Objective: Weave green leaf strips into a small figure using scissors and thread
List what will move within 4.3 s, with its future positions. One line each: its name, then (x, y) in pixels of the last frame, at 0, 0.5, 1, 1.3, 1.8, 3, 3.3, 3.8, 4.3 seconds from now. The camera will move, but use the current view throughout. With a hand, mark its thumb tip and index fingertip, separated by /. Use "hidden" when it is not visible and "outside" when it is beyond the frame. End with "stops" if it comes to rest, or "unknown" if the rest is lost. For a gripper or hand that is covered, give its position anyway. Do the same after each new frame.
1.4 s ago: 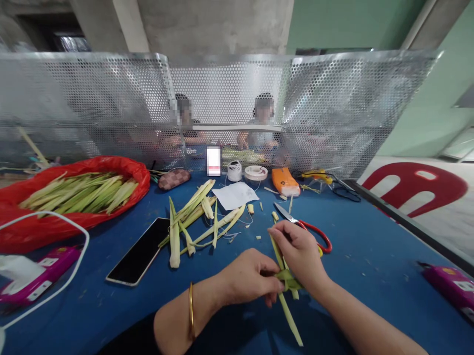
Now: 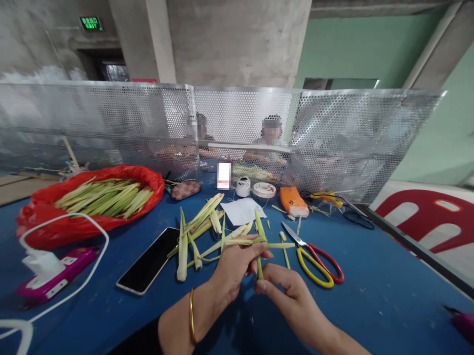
woven green leaf figure: (261, 247) (264, 249) (264, 250) (263, 246) (273, 270) (277, 291) (279, 293) (273, 266) (255, 230)
left hand: (269, 243)/(266, 243) (281, 261)/(273, 253) (276, 248)/(265, 255) (270, 242)/(267, 254) (281, 268)/(279, 280) (288, 273)/(284, 301) (283, 282)/(273, 302) (277, 256)/(282, 273) (263, 234)/(262, 229)
right hand: (256, 280)/(260, 301) (271, 257)/(275, 279) (269, 267)/(281, 291) (279, 244)/(273, 263) (280, 243)/(279, 257) (279, 256)/(282, 269) (269, 258)/(274, 271) (290, 241)/(284, 237) (297, 239)/(297, 242)

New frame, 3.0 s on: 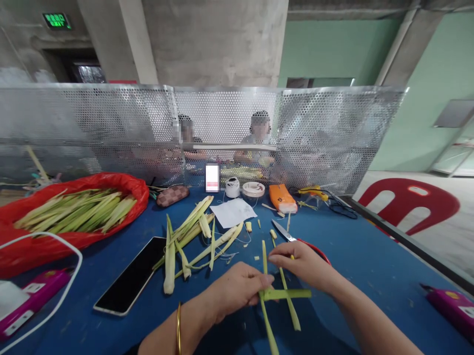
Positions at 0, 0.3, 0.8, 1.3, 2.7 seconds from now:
woven green leaf figure: (267, 294) (269, 296) (263, 268) (243, 233) (247, 241)
left hand: (277, 273)/(274, 303) (273, 284)/(263, 305) (265, 257)/(272, 274) (251, 237)/(251, 231) (253, 241)/(254, 242)
right hand: (268, 257)/(272, 270) (258, 261)/(263, 273) (278, 241)/(272, 237) (285, 238)/(285, 241) (267, 262)/(263, 268)

